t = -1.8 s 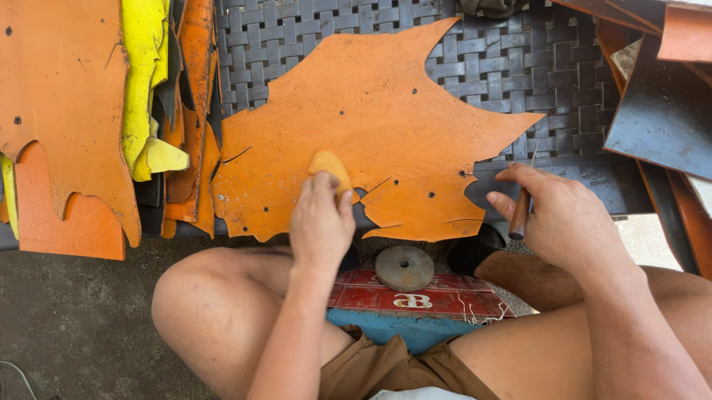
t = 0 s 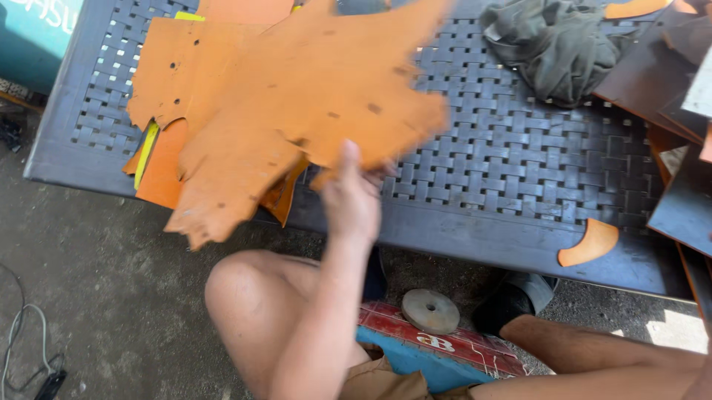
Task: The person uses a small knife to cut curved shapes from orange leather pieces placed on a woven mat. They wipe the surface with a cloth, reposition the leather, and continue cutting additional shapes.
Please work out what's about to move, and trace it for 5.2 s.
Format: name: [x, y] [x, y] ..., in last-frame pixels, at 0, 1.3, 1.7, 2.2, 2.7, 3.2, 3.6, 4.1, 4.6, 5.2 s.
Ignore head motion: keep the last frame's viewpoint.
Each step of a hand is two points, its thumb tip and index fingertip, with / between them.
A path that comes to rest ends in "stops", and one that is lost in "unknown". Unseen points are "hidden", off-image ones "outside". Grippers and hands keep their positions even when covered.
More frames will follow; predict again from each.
large jagged orange sheet: [306, 106] [233, 67] stops
wooden-handled awl: hidden outside outside outside [585, 256] [510, 245] [515, 231] [503, 239] stops
rectangular orange sheet: hidden outside outside [502, 182] [458, 165] [458, 165] [470, 169] [457, 168] [461, 167] [460, 159]
dark olive cloth rag: [551, 50] [551, 50] [551, 50] [551, 50] [551, 50] [564, 33] [433, 139] [366, 135] [436, 169] [433, 124]
left hand: [348, 152]/[368, 149] outside [699, 117]/[633, 127] [419, 198]/[438, 205] [376, 181]/[353, 190] [567, 76]/[597, 9] [444, 160]/[423, 97] [385, 162]/[368, 126] [434, 193]/[436, 153] [434, 149]/[426, 113]

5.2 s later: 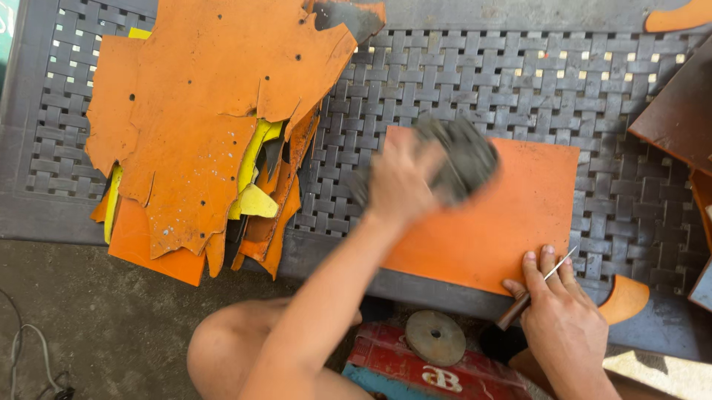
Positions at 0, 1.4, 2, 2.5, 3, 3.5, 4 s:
wooden-handled awl: [526, 298] [520, 304] [582, 286] [606, 295] stops
rectangular orange sheet: [478, 211] [474, 221] [476, 226] [476, 226] [419, 244] [417, 239] [414, 235]
dark olive cloth rag: [445, 163] [341, 220] [349, 213] [508, 297] [426, 260] [398, 217] [447, 181]
left hand: [447, 194]/[439, 155] [383, 235]/[360, 200] [365, 216]/[336, 190] [452, 243]/[461, 230] [376, 267]/[366, 225] [373, 262]/[366, 225] [376, 258]/[369, 223]
right hand: [514, 282]/[533, 260] [507, 285]/[527, 258] [585, 286]/[573, 250] [476, 315]/[515, 250] [392, 272]/[398, 237] [401, 220]/[407, 188] [437, 202]/[450, 169]

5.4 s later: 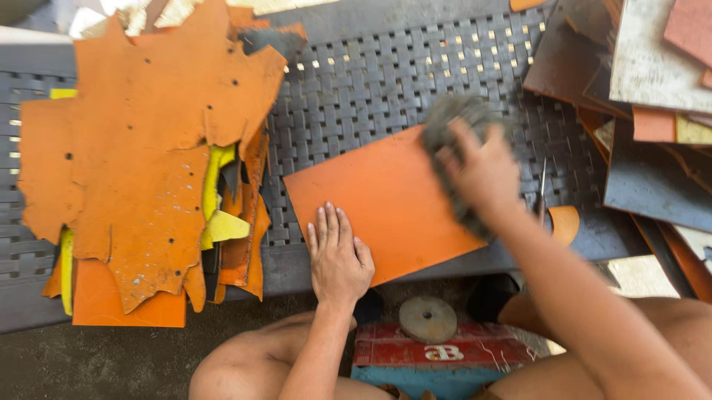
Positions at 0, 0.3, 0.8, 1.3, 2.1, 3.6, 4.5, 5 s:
small curved orange template: [565, 226] [565, 226] [565, 226] [565, 223] [565, 219] [391, 220] stops
wooden-handled awl: [541, 202] [541, 202] [541, 202] [606, 229] outside [468, 19] hidden hidden
rectangular orange sheet: [387, 209] [385, 206] [390, 205] [387, 214] [417, 208] stops
dark olive cloth rag: [465, 150] [380, 164] [467, 23] outside outside hidden [373, 8] [393, 55]
left hand: [354, 238]/[335, 207] [355, 238]/[337, 208] [359, 235]/[338, 205] [389, 247]/[342, 207] [584, 247]/[547, 223] [375, 183]/[368, 147] [358, 196]/[354, 184] unknown
right hand: [437, 157]/[447, 123] [377, 177]/[382, 141] [462, 57]/[475, 10] [536, 205]/[538, 179] outside [450, 1]/outside [386, 34]/[394, 37] [403, 50]/[389, 55]

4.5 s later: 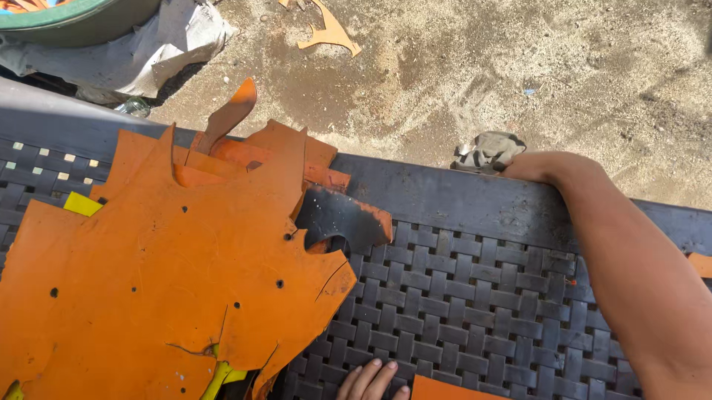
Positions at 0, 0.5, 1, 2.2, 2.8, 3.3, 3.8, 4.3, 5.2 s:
wooden-handled awl: hidden hidden [523, 157] outside outside outside outside outside outside
dark olive cloth rag: [489, 153] [492, 190] [524, 200] outside outside outside stops
right hand: [496, 187]/[502, 181] [506, 186]/[485, 179] [525, 169]/[522, 159] outside outside outside outside outside outside

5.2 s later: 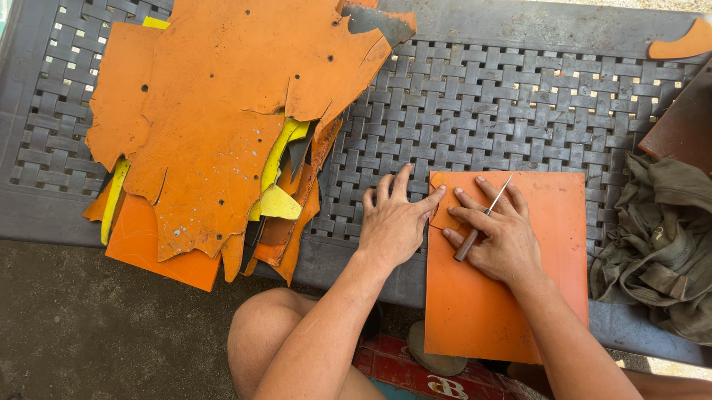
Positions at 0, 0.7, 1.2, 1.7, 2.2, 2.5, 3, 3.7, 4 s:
small curved orange template: [446, 206] [443, 203] [446, 216] [456, 221] [457, 205] [456, 205] [457, 229] hidden hidden
wooden-handled awl: [476, 230] [474, 230] [471, 230] [529, 173] [500, 169] [498, 177] [484, 263] [520, 253] [528, 251]
left hand: [427, 211]/[444, 194] [436, 218]/[442, 192] [433, 216]/[438, 193] [425, 210]/[432, 187] [432, 206]/[428, 196] [432, 208]/[426, 208] [431, 217]/[430, 212] stops
right hand: [443, 236]/[453, 214] [442, 235]/[451, 213] [447, 233]/[450, 213] [506, 161]/[488, 163] [474, 156]/[462, 171] [471, 166]/[462, 180] [469, 234]/[468, 248] [493, 231]/[477, 241] [500, 227]/[484, 235]

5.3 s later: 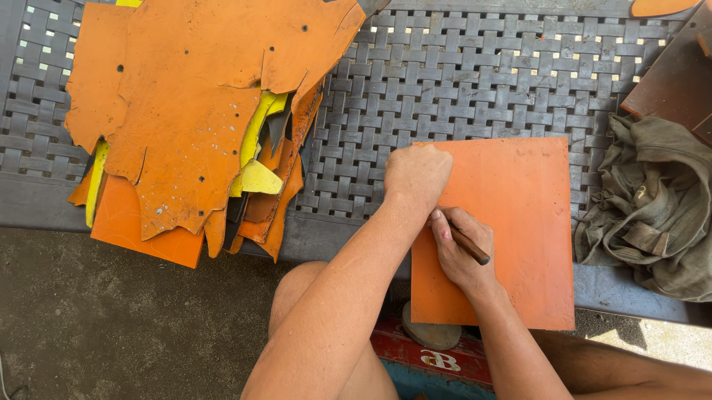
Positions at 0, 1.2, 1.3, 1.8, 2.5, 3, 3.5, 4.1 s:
wooden-handled awl: [462, 239] [419, 130] [417, 129] [397, 142] [417, 100] [429, 85] [567, 178] [557, 189]
left hand: [420, 177]/[420, 181] [439, 174]/[444, 189] [441, 174]/[444, 188] [447, 177]/[445, 183] [434, 182]/[429, 163] [429, 183]/[424, 163] [430, 217]/[425, 195] [423, 214]/[425, 187]
right hand: [435, 212]/[432, 219] [396, 150]/[411, 168] [392, 150]/[411, 169] [384, 155]/[403, 155] [396, 111]/[408, 129] [408, 98]/[426, 118] [545, 148]/[532, 155] [537, 162]/[530, 156]

